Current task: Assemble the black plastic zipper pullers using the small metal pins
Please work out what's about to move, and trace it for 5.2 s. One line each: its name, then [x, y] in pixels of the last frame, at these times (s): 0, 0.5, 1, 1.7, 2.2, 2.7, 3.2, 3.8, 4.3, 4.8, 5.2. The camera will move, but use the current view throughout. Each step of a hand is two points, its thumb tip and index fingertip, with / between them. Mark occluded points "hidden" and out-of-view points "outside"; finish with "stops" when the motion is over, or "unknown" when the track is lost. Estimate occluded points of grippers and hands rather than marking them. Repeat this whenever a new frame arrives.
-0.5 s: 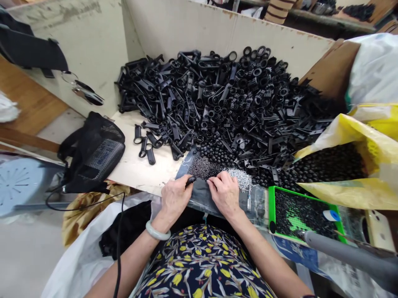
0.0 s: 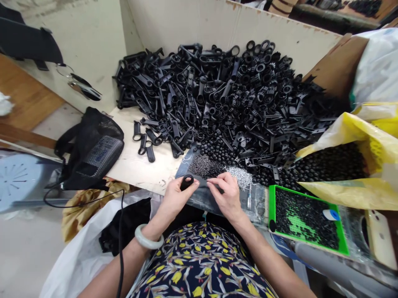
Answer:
black plastic ring-ended zipper puller: [187, 183] [190, 189] [192, 193] [196, 194] [201, 199] [200, 197] [201, 196] [199, 193] [200, 195] [198, 189] [202, 186]
left hand: [199, 183]/[197, 185] [206, 190]/[202, 194] [208, 195]/[204, 198] [211, 194]/[207, 198] [204, 211]/[206, 199] [205, 207]/[206, 196] [203, 206]/[205, 195] [206, 206]/[203, 196] [205, 209]/[203, 195] [204, 199]/[203, 186] [208, 192]/[205, 182]
right hand: [210, 183]/[208, 182] [211, 192]/[206, 189] [212, 200]/[207, 195] [214, 198]/[211, 195] [210, 201]/[208, 198] [207, 199]/[205, 199] [207, 197]/[207, 201] [207, 199]/[203, 201] [204, 206]/[203, 206] [232, 148]/[232, 151] [213, 203]/[211, 191]

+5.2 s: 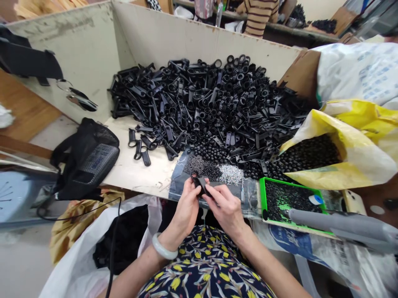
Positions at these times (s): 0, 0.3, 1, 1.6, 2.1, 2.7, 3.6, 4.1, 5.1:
black plastic ring-ended zipper puller: [197, 181] [199, 181] [198, 185] [198, 195] [206, 193] [214, 190] [216, 195] [217, 197] hidden
black plastic clip piece: [205, 186] [206, 190] [202, 195] [204, 200] [209, 193] [218, 192] hidden hidden hidden
left hand: [202, 186]/[199, 177] [205, 185]/[204, 181] [203, 187]/[203, 183] [199, 201]/[200, 187] [222, 163]/[223, 162] [224, 161]/[223, 162] [222, 196]/[222, 194] [223, 196]/[222, 194] [220, 195]/[221, 197]
right hand: [208, 196]/[205, 185] [209, 198]/[205, 188] [200, 203]/[203, 192] [210, 204]/[206, 198] [213, 197]/[211, 193] [220, 196]/[218, 187] [232, 185]/[233, 188] [230, 196]/[228, 197] [223, 195]/[223, 199]

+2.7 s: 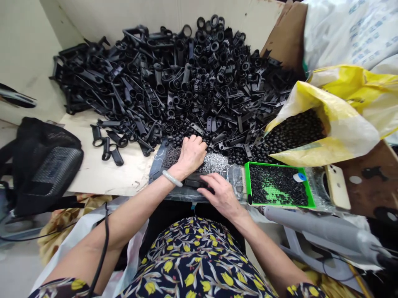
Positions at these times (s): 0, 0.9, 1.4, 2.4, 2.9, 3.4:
gray electric screwdriver: [323, 231] [323, 231] [323, 231] [323, 231] [323, 231] [306, 204]
left hand: [205, 150]/[206, 151] [204, 188]/[204, 185] stops
right hand: [201, 188]/[200, 179] [215, 174]/[217, 177] [212, 187]/[210, 188] [205, 186]/[205, 190] [233, 219]/[231, 218] [280, 205]/[290, 191]

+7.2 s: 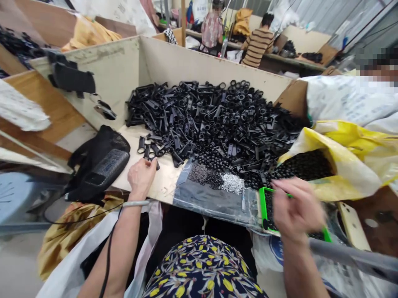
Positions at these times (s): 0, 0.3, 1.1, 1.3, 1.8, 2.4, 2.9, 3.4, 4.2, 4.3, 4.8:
black plastic ring-ended zipper puller: [155, 162] [158, 161] [175, 176] [187, 180] [198, 186] [204, 194] [202, 202] [208, 207] [198, 207] stops
small round black plastic insert: hidden hidden hidden hidden [206, 183] [207, 191] [208, 198] [209, 206] [200, 203] [200, 203] hidden
left hand: [155, 160]/[151, 165] [159, 160]/[152, 161] [180, 178]/[173, 172] [192, 180]/[189, 172] [203, 190]/[205, 182] [208, 202]/[213, 192] [210, 204]/[211, 204] [207, 210]/[214, 202] [204, 215]/[204, 210] stops
right hand: [257, 173]/[254, 167] [230, 147]/[227, 144] [212, 150]/[214, 152] [198, 149]/[197, 146] [212, 182]/[204, 178] [214, 191]/[207, 187] [215, 200]/[204, 195] [210, 203]/[205, 196] [205, 204]/[199, 197] [205, 204]/[198, 197] [204, 208]/[197, 199]

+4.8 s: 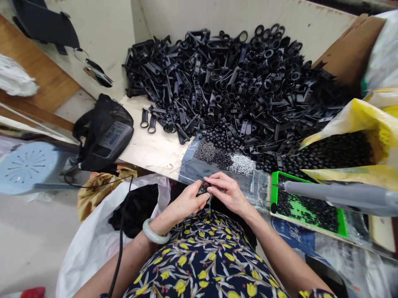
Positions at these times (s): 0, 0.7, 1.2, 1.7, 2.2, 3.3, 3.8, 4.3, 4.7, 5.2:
black plastic ring-ended zipper puller: [204, 189] [203, 164] [195, 159] [196, 164] [190, 167] [200, 171] [201, 169] [200, 170] [202, 171] [208, 177]
small round black plastic insert: hidden hidden hidden hidden [193, 164] [203, 169] [203, 166] [201, 165] [202, 167] [208, 169]
left hand: [211, 194]/[210, 191] [203, 165]/[202, 165] [195, 161]/[197, 156] [197, 165]/[195, 166] [195, 166]/[194, 171] [212, 172]/[208, 178] [216, 171]/[211, 175] [215, 167]/[208, 173] [216, 168]/[210, 174] [214, 182]/[217, 174]
right hand: [210, 188]/[203, 179] [224, 168]/[221, 169] [209, 162]/[208, 162] [219, 167]/[216, 168] [212, 165]/[211, 165] [217, 177]/[216, 162] [220, 178]/[228, 159] [218, 172]/[215, 166] [218, 173]/[215, 168] [221, 177]/[218, 174]

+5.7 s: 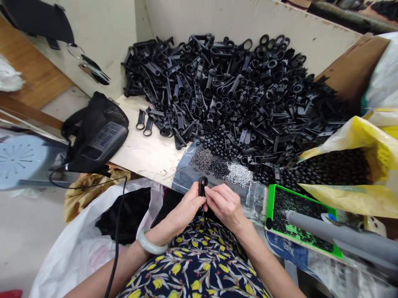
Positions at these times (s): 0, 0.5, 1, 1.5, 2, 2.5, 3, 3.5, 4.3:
black plastic ring-ended zipper puller: [203, 187] [203, 187] [205, 190] [205, 189] [206, 188] [205, 189] [203, 187] [205, 186] [201, 196]
right hand: [209, 195]/[203, 190] [208, 196]/[203, 191] [210, 199]/[205, 195] [210, 198]/[207, 195] [210, 198]/[207, 195] [209, 196]/[208, 194] [208, 194]/[206, 194] [209, 192]/[208, 196] [217, 195]/[212, 193]

